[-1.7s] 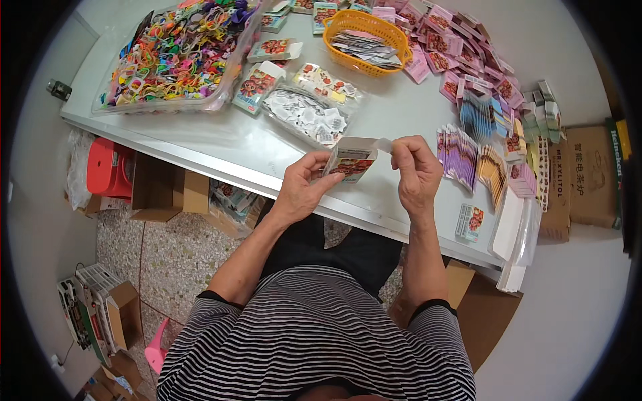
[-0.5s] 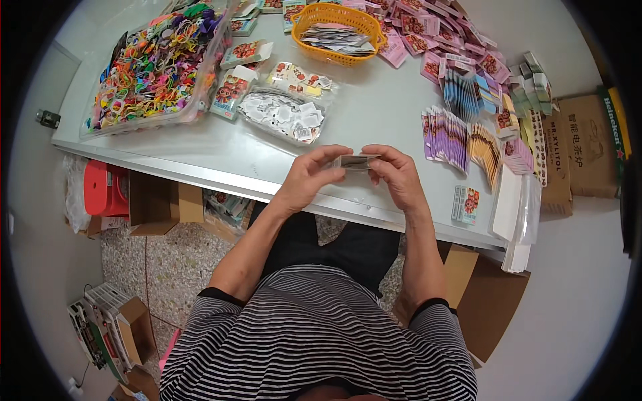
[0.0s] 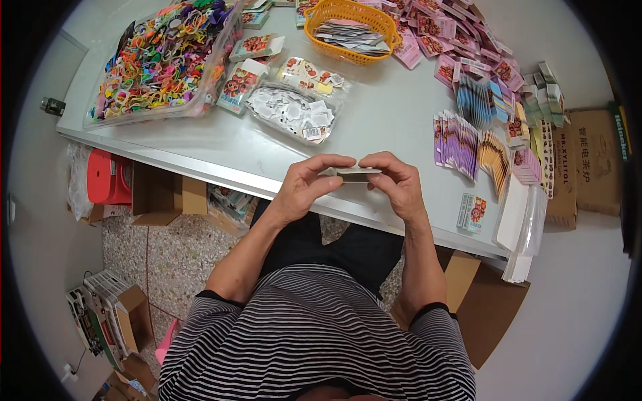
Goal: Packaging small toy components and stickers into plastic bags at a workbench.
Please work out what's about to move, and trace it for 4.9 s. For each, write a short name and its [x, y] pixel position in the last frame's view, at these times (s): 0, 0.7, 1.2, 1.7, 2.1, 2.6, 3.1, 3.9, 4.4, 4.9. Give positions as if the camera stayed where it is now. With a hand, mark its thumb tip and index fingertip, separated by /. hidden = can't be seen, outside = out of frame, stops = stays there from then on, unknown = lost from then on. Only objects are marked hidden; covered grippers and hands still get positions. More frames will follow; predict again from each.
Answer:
small printed cardboard box: [357, 175] [284, 167] [232, 129] [237, 129] [235, 129] [236, 127] [235, 126] [235, 125] [237, 123] [233, 128]
small silver disc toy: hidden hidden hidden hidden hidden [148, 81] [167, 82] [166, 79] [221, 115] [312, 177]
left hand: [338, 180]/[350, 161] [274, 184]/[271, 162] [233, 141]/[225, 126] [237, 144]/[229, 129] [235, 143]/[227, 128] [237, 141]/[228, 127] [236, 140]/[228, 126] [236, 140]/[229, 125] [236, 141]/[230, 128] [233, 134]/[229, 126]
right hand: [372, 177]/[362, 165] [326, 152]/[317, 143] [175, 75]/[172, 71] [175, 70]/[182, 66] [167, 64]/[173, 68] [164, 73]/[175, 71] [182, 72]/[181, 68] [180, 82]/[180, 68] [207, 90]/[213, 84] [267, 93]/[271, 97]

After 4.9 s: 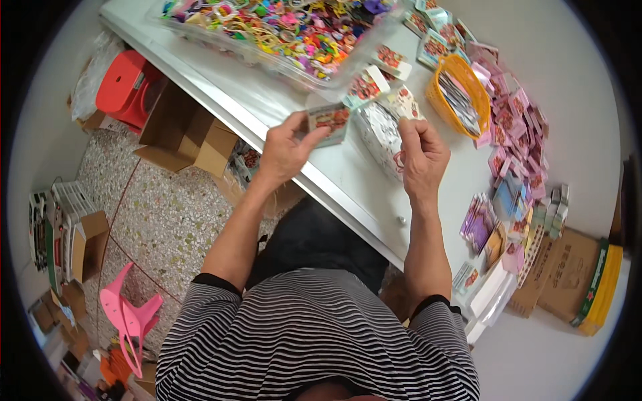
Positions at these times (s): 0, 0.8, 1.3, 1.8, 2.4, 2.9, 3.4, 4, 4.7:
small printed cardboard box: [327, 122] [311, 129] [390, 230] [399, 239] [404, 240] [419, 224] [425, 218] [428, 225] [420, 228]
small silver disc toy: [400, 220] [431, 240] [426, 248] hidden hidden hidden hidden hidden hidden
red plastic ring toy: hidden hidden hidden [455, 270] [431, 241] [434, 227] [444, 224] [437, 228] [418, 227]
left hand: [327, 129]/[321, 116] [305, 140]/[306, 128] [375, 238]/[381, 218] [386, 246]/[393, 228] [397, 254]/[401, 237] [410, 237]/[413, 222] [416, 229]/[418, 214] [414, 231]/[419, 215] [404, 231]/[415, 216]
right hand: [399, 124]/[397, 127] [427, 241]/[434, 240] [420, 248]/[431, 243] [478, 260]/[469, 255] [430, 248]/[437, 246] [425, 240]/[440, 233] [444, 231]/[452, 224] [428, 241]/[439, 232] [439, 237]/[437, 225]

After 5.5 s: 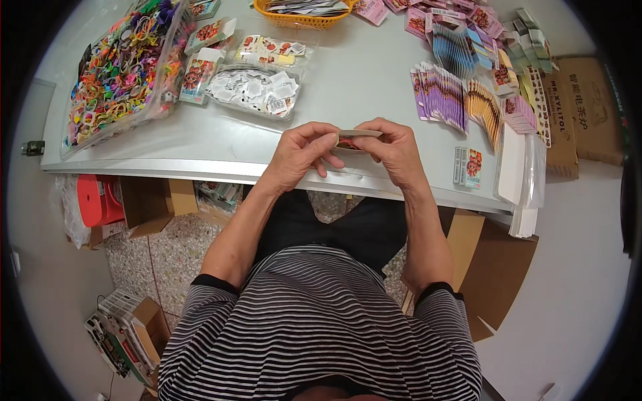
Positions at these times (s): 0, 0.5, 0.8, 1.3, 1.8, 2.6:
right hand: [358, 142]/[354, 133] [364, 140]/[356, 133] [371, 145]/[365, 133] [366, 143]/[361, 132] [364, 152]/[360, 142] [361, 148]/[362, 133]

